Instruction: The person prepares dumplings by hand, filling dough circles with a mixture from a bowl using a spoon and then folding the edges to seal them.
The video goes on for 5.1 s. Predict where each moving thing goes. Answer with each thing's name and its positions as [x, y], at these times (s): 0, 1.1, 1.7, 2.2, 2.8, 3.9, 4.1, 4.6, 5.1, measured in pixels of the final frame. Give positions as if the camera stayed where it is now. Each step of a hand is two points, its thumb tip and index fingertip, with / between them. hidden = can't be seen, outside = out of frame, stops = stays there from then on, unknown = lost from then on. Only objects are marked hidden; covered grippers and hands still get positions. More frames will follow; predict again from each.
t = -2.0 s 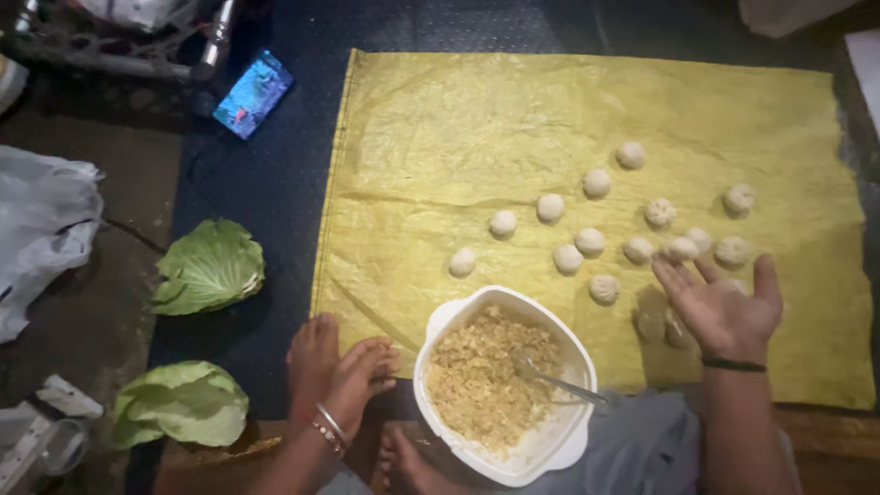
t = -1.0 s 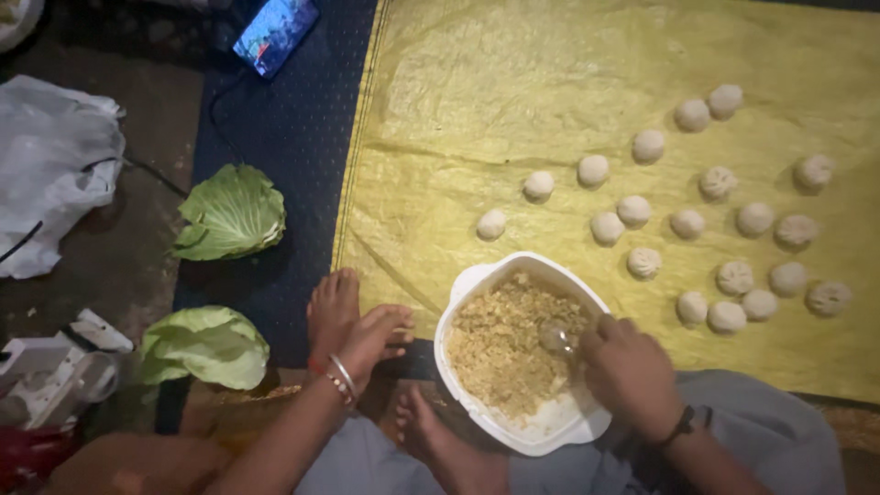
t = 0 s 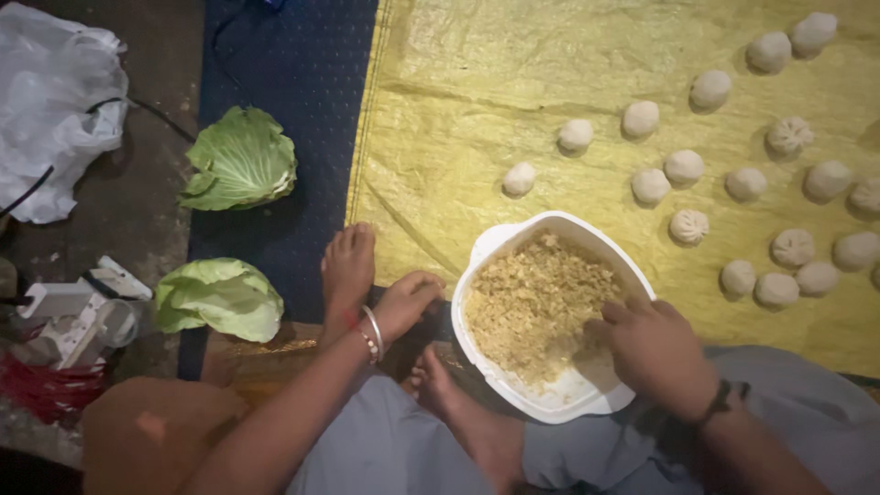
metal spoon: [598, 327] [570, 300] [577, 291] [549, 299] [517, 291] [525, 356] [562, 356] [512, 331] [535, 287]
left hand: [437, 289]/[442, 289] [425, 289]/[430, 287] [426, 287]/[429, 288] [426, 288]/[429, 285] [459, 299]/[457, 297] [462, 301]/[460, 293] stops
right hand: [622, 343]/[591, 324] [616, 323]/[591, 298] [604, 320]/[589, 299] [585, 316]/[569, 297] [546, 303]/[538, 292] [554, 349]/[539, 339] [581, 353]/[572, 345] [545, 335]/[526, 324] [570, 310]/[557, 290]

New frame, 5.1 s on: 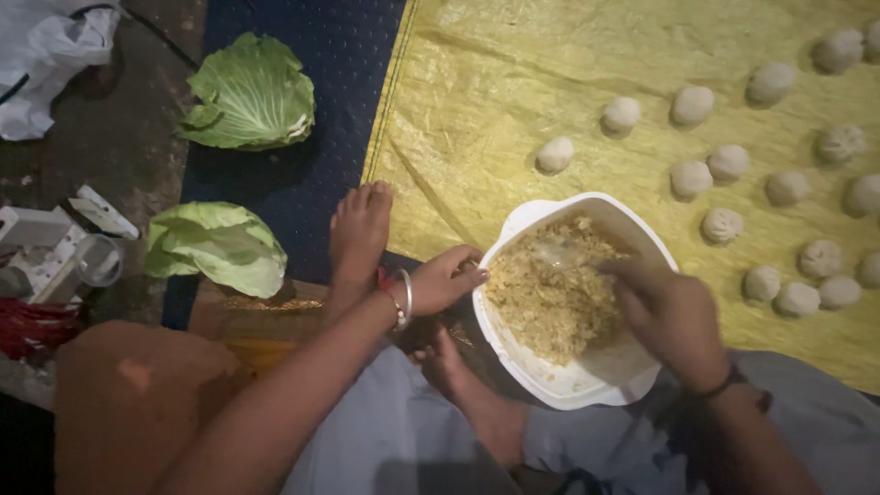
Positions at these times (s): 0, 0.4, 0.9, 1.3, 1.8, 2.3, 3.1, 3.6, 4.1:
metal spoon: [575, 264] [586, 266] [561, 281] [563, 288] [549, 331] [575, 299] [548, 272] [548, 273] [592, 234]
left hand: [485, 275]/[485, 262] [483, 274]/[486, 263] [483, 275]/[486, 261] [483, 274]/[486, 259] [483, 275]/[486, 263] [482, 274]/[483, 259] [483, 275]/[484, 256] [482, 275]/[482, 258] [488, 320]/[485, 322]
right hand: [608, 292]/[596, 269] [608, 300]/[595, 277] [591, 312]/[578, 288] [598, 323]/[583, 295] [595, 343]/[576, 319] [615, 328]/[594, 303] [589, 303]/[576, 274] [588, 302]/[575, 276] [630, 270]/[624, 238]

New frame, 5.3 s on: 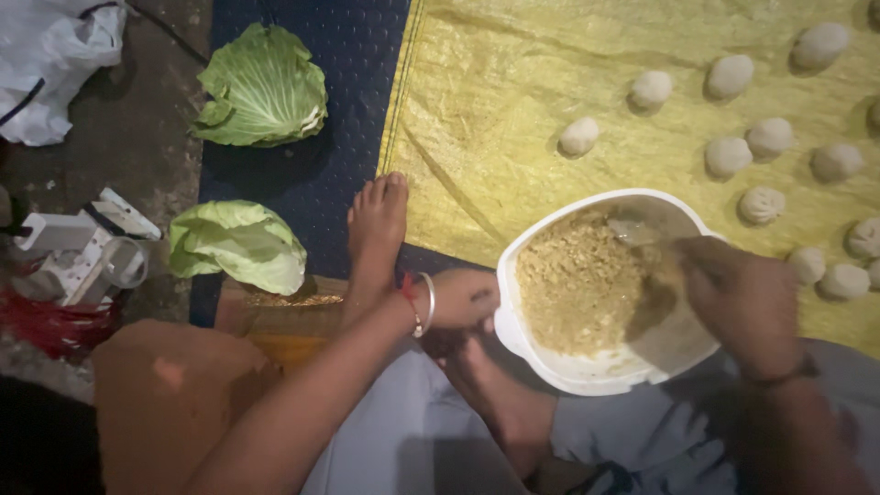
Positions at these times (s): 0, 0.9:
white plastic bowl of filling: [612, 292] [586, 283]
metal spoon: [646, 239] [553, 310]
left hand: [496, 300]/[492, 306] [486, 360]/[462, 382]
right hand: [678, 262]/[674, 243] [598, 321]/[580, 297]

